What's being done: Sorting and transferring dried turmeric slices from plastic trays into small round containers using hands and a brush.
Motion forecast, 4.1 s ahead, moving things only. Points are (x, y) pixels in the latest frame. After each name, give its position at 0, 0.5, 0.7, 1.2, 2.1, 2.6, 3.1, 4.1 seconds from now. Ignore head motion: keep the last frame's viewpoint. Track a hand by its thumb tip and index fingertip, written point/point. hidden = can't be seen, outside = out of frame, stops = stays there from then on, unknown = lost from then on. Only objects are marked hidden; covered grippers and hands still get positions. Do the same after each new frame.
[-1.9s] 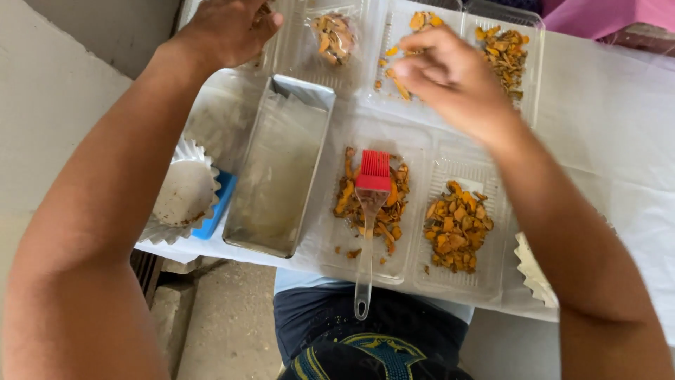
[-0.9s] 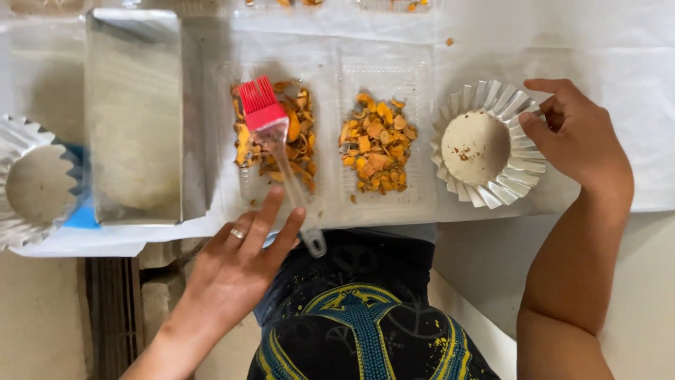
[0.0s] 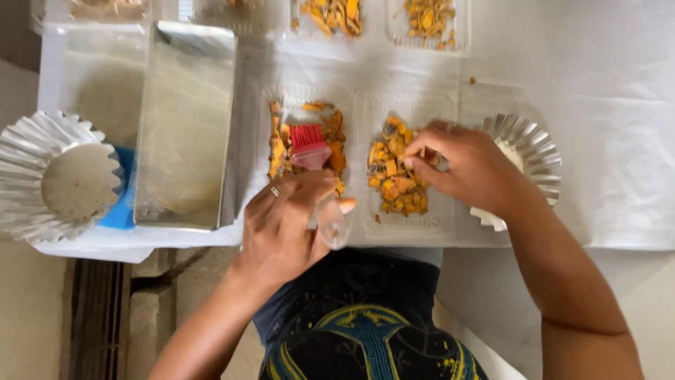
red silicone brush with clear handle: (319, 174) (322, 206) (379, 207) (345, 207) (380, 228) (389, 228) (369, 220) (355, 229)
flat dried turmeric slice: hidden (424, 150) (419, 146) (504, 153) (504, 166) (504, 166) hidden hidden
dried turmeric slice: hidden hidden hidden hidden (419, 166) (435, 162) (510, 175) (506, 183)
left hand: (345, 210)/(328, 188) (334, 259)/(324, 222) (371, 248)/(369, 234) (345, 247)/(342, 224) (373, 248)/(375, 245) (382, 262)/(385, 252) (366, 248)/(364, 234) (355, 259)/(352, 242)
right hand: (409, 164)/(408, 160) (433, 154)/(438, 148) (423, 153)/(427, 148) (514, 160)/(517, 163) (433, 180)/(435, 176) (446, 177)/(448, 173) (507, 180)/(513, 177) (415, 176)/(414, 168)

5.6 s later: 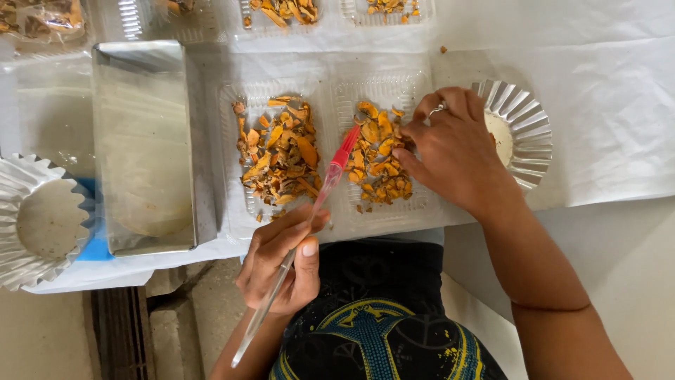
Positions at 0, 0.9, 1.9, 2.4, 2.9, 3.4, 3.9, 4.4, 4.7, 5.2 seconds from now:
red silicone brush with clear handle: (314, 211) (333, 215) (318, 213) (321, 217) (350, 222) (339, 219) (279, 231) (290, 235) (334, 225) (338, 223)
pinch of dried turmeric slices: hidden hidden hidden hidden (426, 143) (515, 121) hidden hidden hidden hidden
pinch of dried turmeric slices: hidden hidden hidden hidden hidden hidden hidden hidden (391, 153) (446, 143)
left hand: (312, 241)/(306, 229) (332, 230)/(332, 217) (311, 236)/(307, 223) (311, 234)/(314, 222) (346, 238)/(353, 229) (337, 241)/(333, 228) (271, 273)/(266, 254) (279, 270)/(273, 255) (329, 253)/(331, 236) (335, 243)/(337, 235)
right hand: (396, 152)/(404, 136) (412, 155)/(413, 154) (443, 160)/(447, 143) (384, 164)/(382, 156) (433, 150)/(427, 140) (520, 131)/(517, 123) (379, 176)/(383, 133) (364, 180)/(364, 163) (395, 157)/(389, 142) (458, 137)/(459, 129)

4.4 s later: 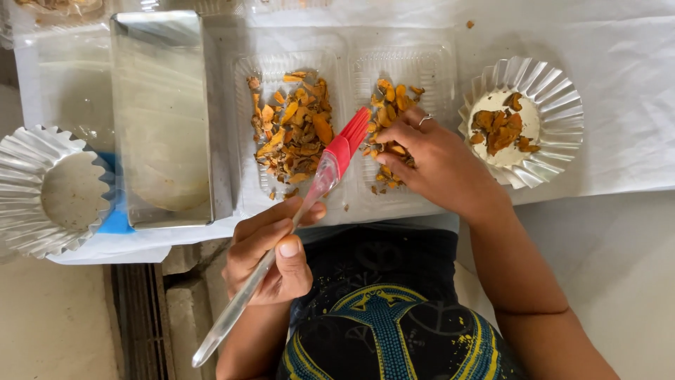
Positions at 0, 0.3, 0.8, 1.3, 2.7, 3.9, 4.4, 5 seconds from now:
red silicone brush with clear handle: (303, 209) (348, 201) (351, 199) (330, 195) (355, 212) (318, 200) (355, 212) (341, 200)
pinch of dried turmeric slices: hidden (408, 131) (467, 120) hidden hidden hidden hidden hidden
pinch of dried turmeric slices: hidden hidden hidden hidden hidden (405, 128) (430, 123) (473, 120)
left hand: (291, 244)/(285, 228) (342, 229)/(344, 212) (348, 219)/(350, 211) (323, 215)/(319, 205) (339, 245)/(350, 227) (309, 223)/(303, 212) (354, 229)/(358, 220) (339, 215)/(340, 204)
right hand: (379, 158)/(380, 141) (412, 135)/(407, 119) (480, 114)/(482, 105) (451, 150)/(457, 127) (462, 123)/(462, 105) (399, 140)/(395, 131) (439, 129)/(428, 124) (484, 126)/(473, 117)

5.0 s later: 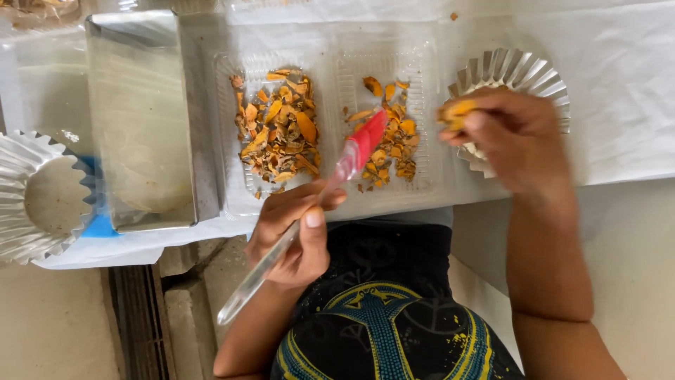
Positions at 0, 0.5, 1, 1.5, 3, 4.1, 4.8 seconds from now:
red silicone brush with clear handle: (321, 197) (307, 195) (306, 202) (318, 200) (310, 199) (346, 196) (319, 188)
left hand: (319, 213)/(320, 202) (300, 216)/(296, 205) (300, 221)/(295, 210) (316, 222)/(312, 209) (305, 222)/(299, 211) (333, 225)/(335, 213) (311, 212)/(306, 199)
right hand: (467, 119)/(456, 111) (462, 122)/(466, 100) (396, 133)/(394, 122) (397, 118)/(397, 108) (404, 170)/(413, 137) (407, 128)/(396, 108) (521, 121)/(515, 90)

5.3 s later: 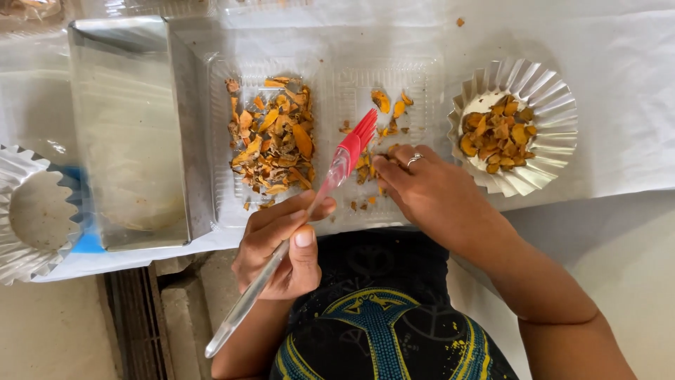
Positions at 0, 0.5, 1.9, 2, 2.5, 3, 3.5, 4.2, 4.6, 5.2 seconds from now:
red silicone brush with clear handle: (313, 207) (338, 212) (296, 192) (295, 195) (294, 193) (294, 194) (298, 197) (294, 194) (292, 198) (336, 202)
pinch of dried turmeric slices: hidden hidden hidden hidden hidden hidden hidden hidden (393, 153) (425, 131)
left hand: (306, 230)/(304, 215) (321, 238)/(322, 223) (290, 214)/(283, 201) (291, 216)/(282, 201) (288, 215)/(281, 202) (289, 220)/(278, 205) (293, 220)/(284, 206) (290, 219)/(280, 203) (282, 227)/(279, 211) (316, 244)/(315, 224)
right hand: (379, 180)/(379, 162) (414, 143)/(417, 116) (378, 195)/(386, 88) (365, 201)/(367, 84) (356, 184)/(349, 134) (412, 207)/(384, 138) (404, 174)/(389, 124) (408, 177)/(387, 149) (405, 152)/(399, 140) (432, 129)/(428, 113)

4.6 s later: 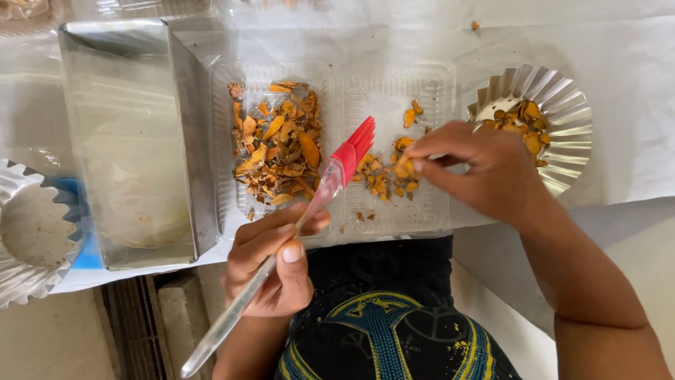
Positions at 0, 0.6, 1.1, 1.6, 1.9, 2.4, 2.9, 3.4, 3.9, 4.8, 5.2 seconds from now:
red silicone brush with clear handle: (304, 218) (351, 225) (348, 215) (329, 214) (321, 213) (314, 196) (314, 198) (316, 199) (320, 199) (364, 203) (356, 214)
pinch of dried turmeric slices: (405, 166) (439, 143) (429, 125) (541, 114) hidden hidden hidden hidden hidden hidden hidden
left hand: (293, 248)/(291, 232) (330, 270)/(330, 250) (347, 242)/(344, 229) (330, 246)/(325, 232) (317, 233)/(309, 221) (314, 216)/(307, 201) (313, 217)/(308, 205) (313, 218)/(308, 203) (318, 218)/(315, 205) (345, 236)/(344, 223) (347, 234)/(344, 223)
right hand: (418, 164)/(412, 152) (447, 142)/(443, 125) (435, 127)/(439, 112) (543, 121)/(553, 101) (511, 146)/(523, 120) (372, 223)/(352, 188) (393, 239)/(374, 207) (405, 163)/(410, 93) (413, 192)/(394, 143) (449, 132)/(441, 115) (456, 133)/(448, 124)

